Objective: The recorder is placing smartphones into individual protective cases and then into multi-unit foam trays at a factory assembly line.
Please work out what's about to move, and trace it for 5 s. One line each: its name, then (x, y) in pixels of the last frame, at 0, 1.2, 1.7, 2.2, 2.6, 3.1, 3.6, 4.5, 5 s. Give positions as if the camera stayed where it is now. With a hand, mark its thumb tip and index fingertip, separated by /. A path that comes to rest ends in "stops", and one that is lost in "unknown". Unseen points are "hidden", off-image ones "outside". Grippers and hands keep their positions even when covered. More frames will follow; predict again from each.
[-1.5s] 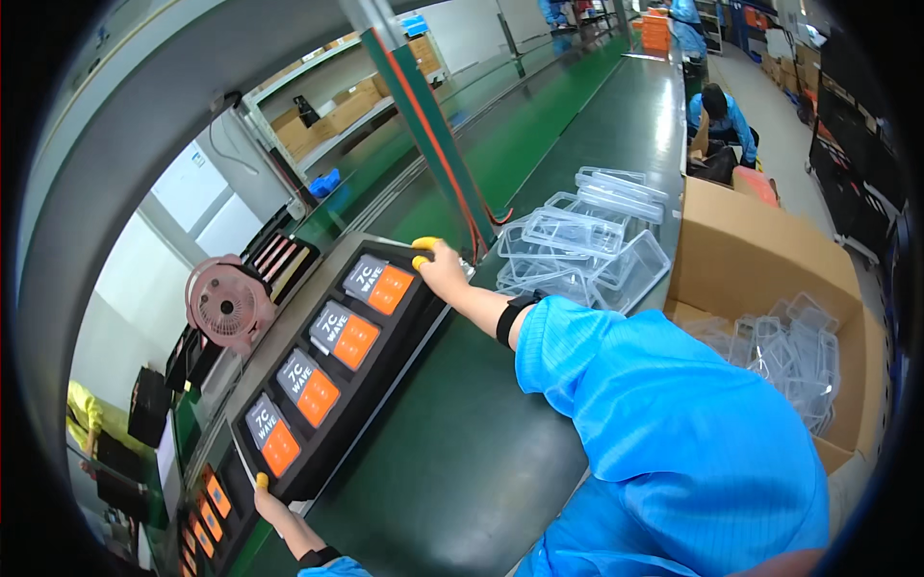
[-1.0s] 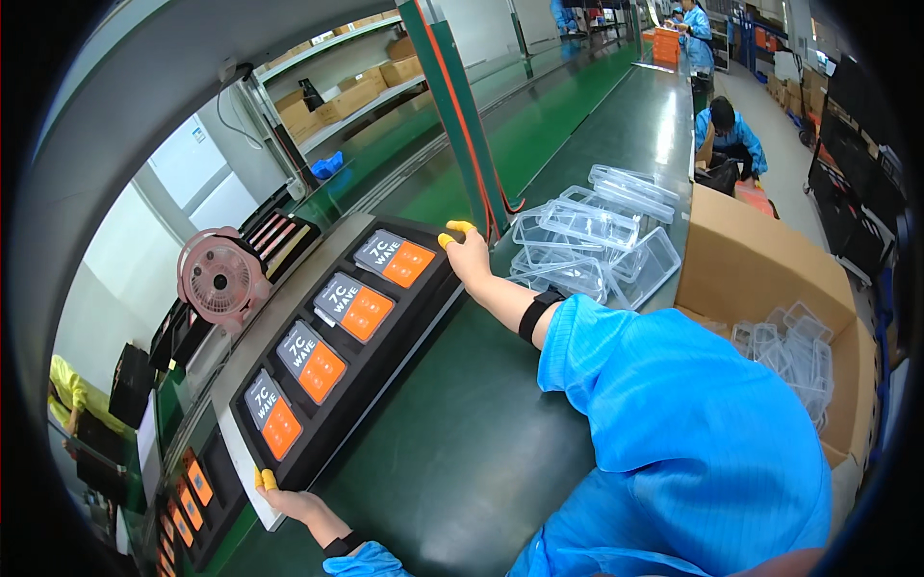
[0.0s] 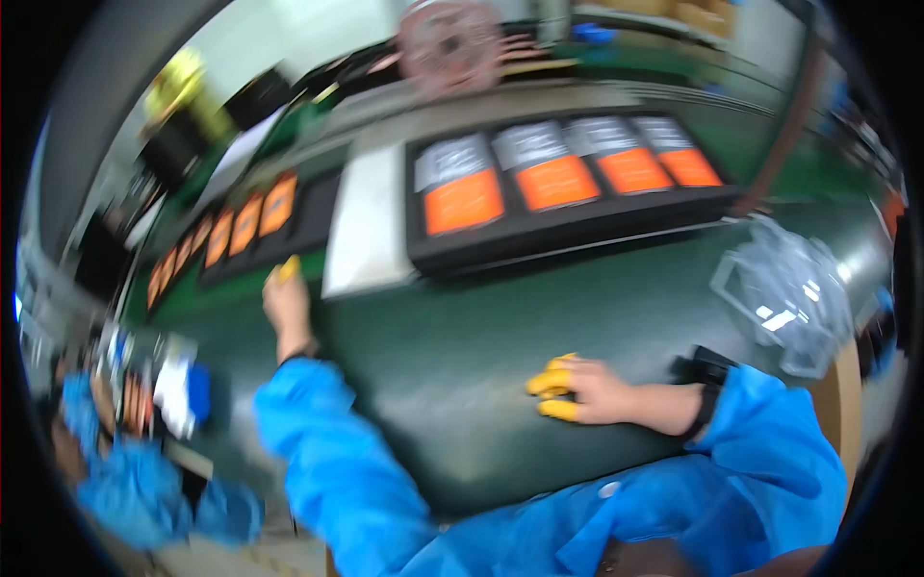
black foam tray with three phones: (271, 218) (243, 268) (385, 462) (540, 463) (536, 445) stops
orange smartphone: (277, 205) (244, 246) (358, 388) (465, 398) (428, 379) (428, 379) (428, 379) (413, 360) (402, 361)
orange smartphone: (245, 225) (226, 260) (321, 406) (506, 478) (458, 449) stops
orange smartphone: (218, 239) (214, 265) (278, 395) (491, 525) (429, 489) stops
clear phone case: (801, 344) (801, 344) (801, 344) (801, 344) (795, 340) (791, 270) (674, 369) (667, 400) (665, 412)
clear phone case: hidden hidden hidden hidden hidden (785, 264) (667, 357) (715, 327) (715, 327)
left hand: (285, 268)/(283, 273) (227, 337)/(219, 327) (443, 529)/(406, 521) (555, 478)/(527, 477) (476, 409)/(449, 409) (483, 402)/(460, 405) (477, 400)/(435, 386) (431, 408)/(396, 395) (402, 384)/(363, 383)
right hand: (545, 404)/(536, 385) (548, 411)/(542, 404) (524, 381)/(520, 375) (662, 402)/(664, 369) (781, 369)/(793, 323) (773, 298)/(789, 260) (681, 358)/(686, 320) (692, 378)/(682, 366) (695, 384)/(679, 375)

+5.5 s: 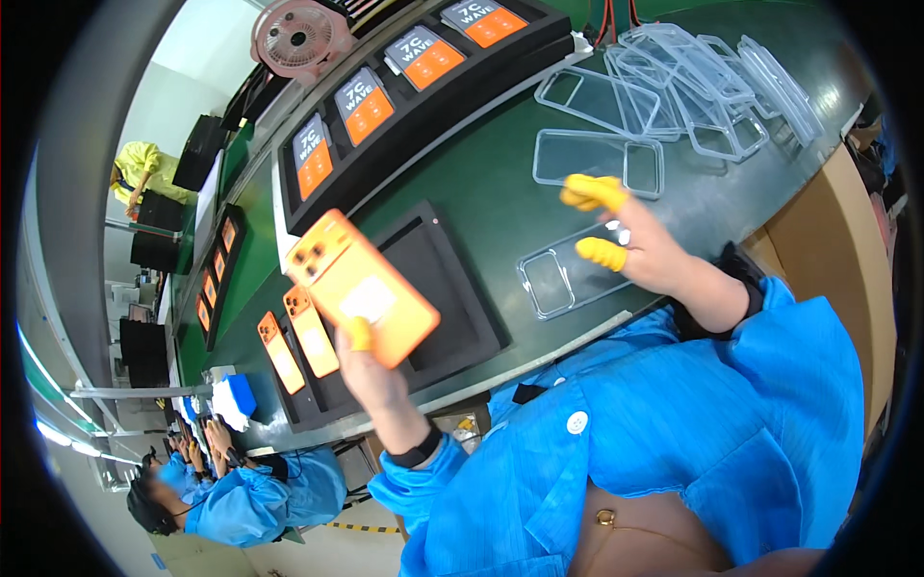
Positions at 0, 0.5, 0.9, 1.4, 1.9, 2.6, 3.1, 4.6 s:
orange smartphone: (364, 288) (576, 278) (580, 275) (548, 266) (537, 278) (508, 284) (492, 284) (367, 321)
clear phone case: (575, 271) (581, 261) (577, 272) (542, 262) (537, 275) (508, 284) (493, 284) (367, 321)
clear phone case: (598, 162) (598, 162) (598, 162) (598, 162) (598, 162) (598, 162) (598, 162) (562, 271)
left hand: (360, 317)/(360, 291) (555, 326)/(519, 247) (548, 322)/(503, 250) (559, 353)/(467, 261) (528, 316)/(493, 296) (563, 353)/(543, 305) (520, 327)/(512, 325) (295, 343)/(302, 341)
right hand: (577, 252)/(567, 188) (607, 284)/(593, 269) (596, 311)/(555, 220) (553, 307)/(540, 203) (556, 304)/(540, 210) (531, 318)/(523, 275) (525, 303)/(520, 260) (611, 286)/(595, 274)

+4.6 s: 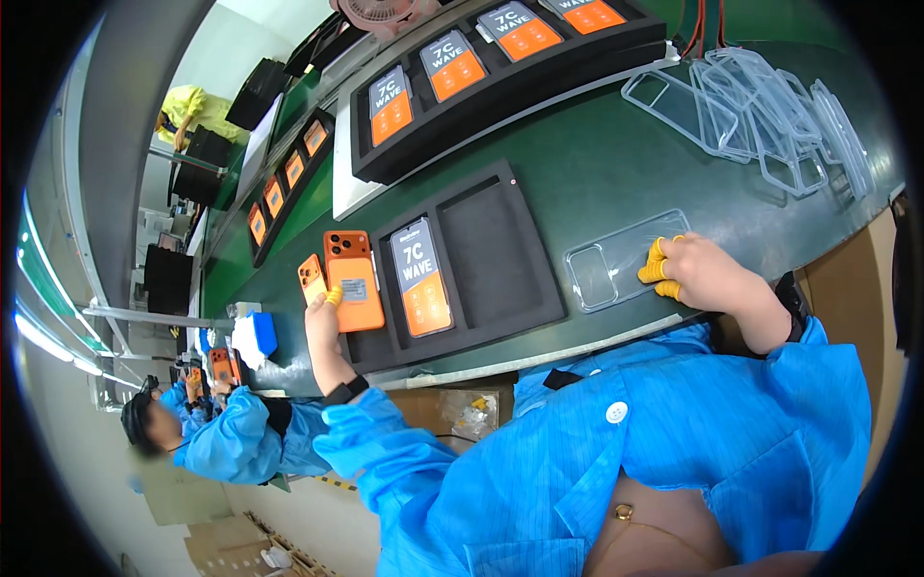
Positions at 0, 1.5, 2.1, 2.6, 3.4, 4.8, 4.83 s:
orange smartphone: (352, 281) (605, 255) (602, 266) (596, 273) (572, 256) (368, 303) (368, 303)
orange smartphone: (312, 280) (312, 280) (312, 280) (312, 280) (312, 280) (308, 300) (305, 295)
clear phone case: (627, 261) (600, 250) (601, 263) (596, 273) (572, 256) (368, 303) (368, 303)
clear phone case: (676, 110) (676, 110) (676, 110) (676, 110) (676, 110) (639, 252) (639, 253)
left hand: (336, 288)/(342, 288) (614, 351)/(538, 239) (582, 298)/(551, 257) (574, 297)/(553, 276) (590, 310)/(582, 292) (306, 310)/(313, 312) (302, 307)/(309, 308)
right hand: (666, 287)/(652, 273) (612, 299)/(616, 196) (620, 270)/(610, 223) (623, 278)/(628, 243) (585, 282)/(592, 253) (667, 276)/(661, 254) (668, 279)/(660, 254)

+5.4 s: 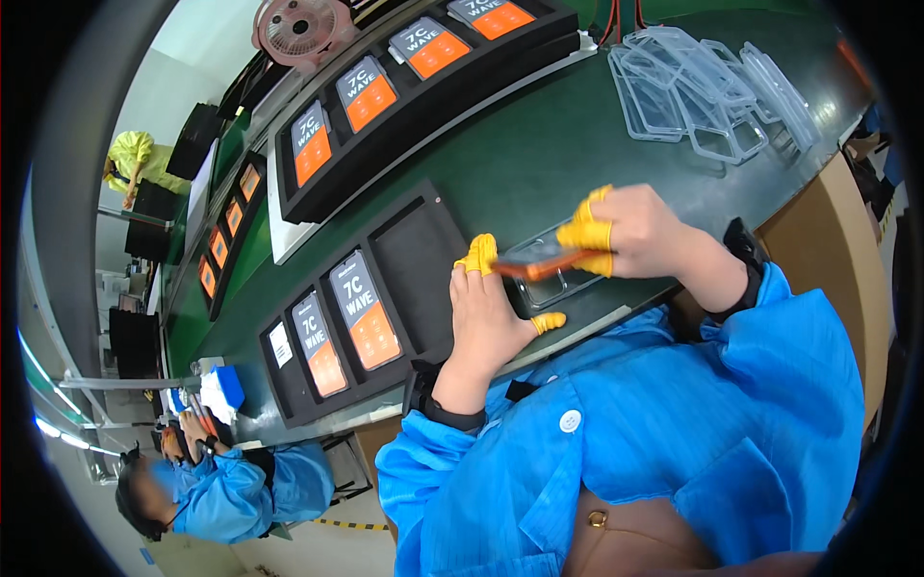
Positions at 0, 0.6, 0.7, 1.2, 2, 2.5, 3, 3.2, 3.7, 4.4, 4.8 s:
black foam tray with three phones: (370, 304) (370, 304) (370, 304) (370, 304) (370, 304) (370, 304) (370, 304) (370, 304) (370, 304) (313, 117) (407, 71)
orange smartphone: (364, 309) (364, 309) (364, 309) (364, 309) (364, 309) (364, 309) (364, 309) (364, 309) (364, 309) (339, 65) (434, 36)
orange smartphone: (318, 343) (318, 343) (318, 343) (318, 343) (318, 343) (318, 343) (318, 343) (318, 343) (318, 343) (234, 178) (362, 89)
orange smartphone: (552, 263) (546, 256) (544, 258) (524, 265) (528, 255) (470, 263) (426, 279) (301, 342) (293, 357) (187, 256) (302, 140)
clear phone case: (364, 309) (364, 309) (364, 309) (364, 309) (364, 309) (364, 309) (364, 309) (364, 309) (364, 309) (339, 65) (434, 36)
clear phone case: (318, 343) (318, 343) (318, 343) (318, 343) (318, 343) (318, 343) (318, 343) (318, 343) (318, 343) (236, 177) (363, 88)
clear phone case: (556, 274) (541, 253) (540, 253) (523, 263) (528, 256) (468, 264) (424, 280) (300, 342) (293, 357) (192, 252) (308, 138)
left hand: (547, 307)/(493, 250) (559, 339)/(472, 259) (570, 336)/(504, 268) (523, 305)/(486, 283) (545, 329)/(501, 275) (508, 323)/(499, 307) (442, 341)/(433, 327) (281, 393)/(292, 376) (244, 391)/(250, 403) (196, 317)/(202, 302) (274, 184)/(286, 183)
right hand: (582, 258)/(568, 239) (565, 299)/(545, 195) (553, 293)/(549, 188) (538, 289)/(530, 201) (532, 291)/(539, 239) (455, 315)/(453, 264) (434, 354)/(398, 281) (524, 229)/(522, 191) (538, 220)/(528, 185) outside outside

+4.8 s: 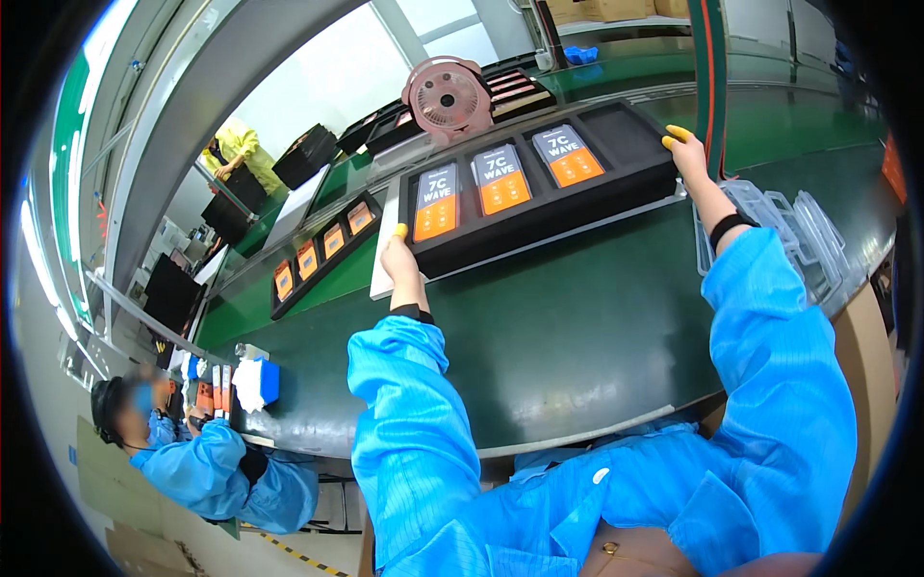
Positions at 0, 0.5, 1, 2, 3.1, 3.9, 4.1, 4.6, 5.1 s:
black foam tray with four phones: (323, 252) (323, 252) (323, 252) (325, 256) (324, 255) (326, 255) (331, 259) (346, 305) (349, 343)
left hand: (396, 228)/(404, 232) (381, 224)/(398, 218) (337, 271)/(334, 273) (376, 240)/(358, 233) (372, 238)/(356, 227) (345, 244)/(340, 239) (366, 263)/(359, 258) (359, 372)/(353, 350) (392, 399)/(382, 384)
right hand: (663, 139)/(667, 127) (551, 319)/(535, 299) (568, 330)/(554, 303) (541, 340)/(542, 304) (537, 340)/(538, 306) (533, 345)/(531, 310) (529, 342)/(530, 308) (511, 333)/(516, 307) (508, 331)/(501, 310)

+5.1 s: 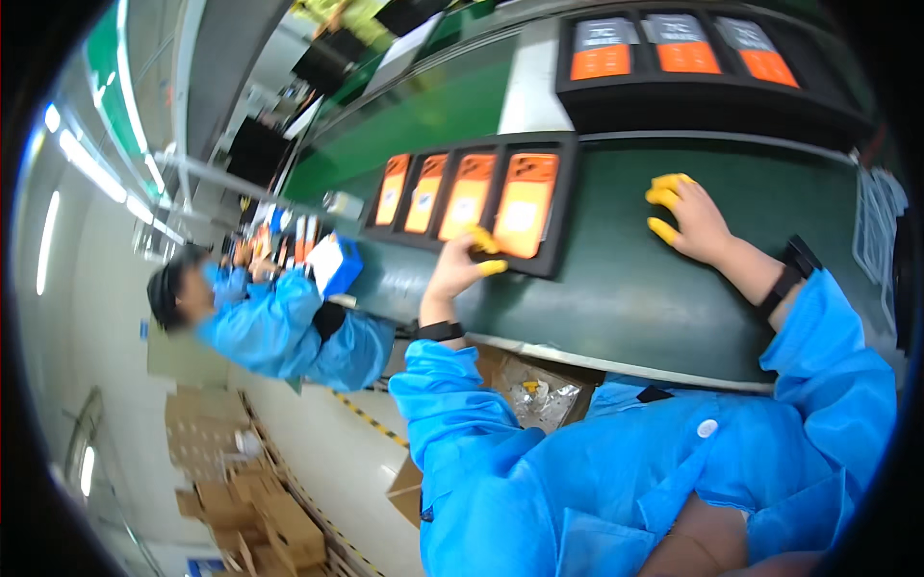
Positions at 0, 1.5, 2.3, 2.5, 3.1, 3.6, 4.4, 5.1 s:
black foam tray with four phones: (459, 199) (592, 248) (596, 255) (593, 253) (590, 247) (602, 238) (618, 237) (618, 237)
blue bin of white wipes: (335, 265) (336, 263) (336, 234) (333, 233) (336, 225) (369, 223) stops
clear phone case: hidden hidden hidden hidden hidden hidden (869, 223) (841, 267)
clear phone case: hidden hidden hidden hidden hidden hidden (861, 219) (830, 235)
left hand: (499, 270)/(490, 251) (341, 278)/(327, 284) (341, 233)/(334, 245) (346, 237)/(341, 247) (359, 241)/(341, 244) (628, 307)/(614, 292) (694, 313)/(662, 280) (681, 296)/(652, 262)
right hand: (649, 223)/(648, 196) (750, 327)/(750, 314) (758, 342)/(756, 327) (756, 338)/(754, 323) (744, 330)/(742, 317) (714, 304)/(717, 296) (848, 243)/(861, 224) (877, 220)/(870, 197)

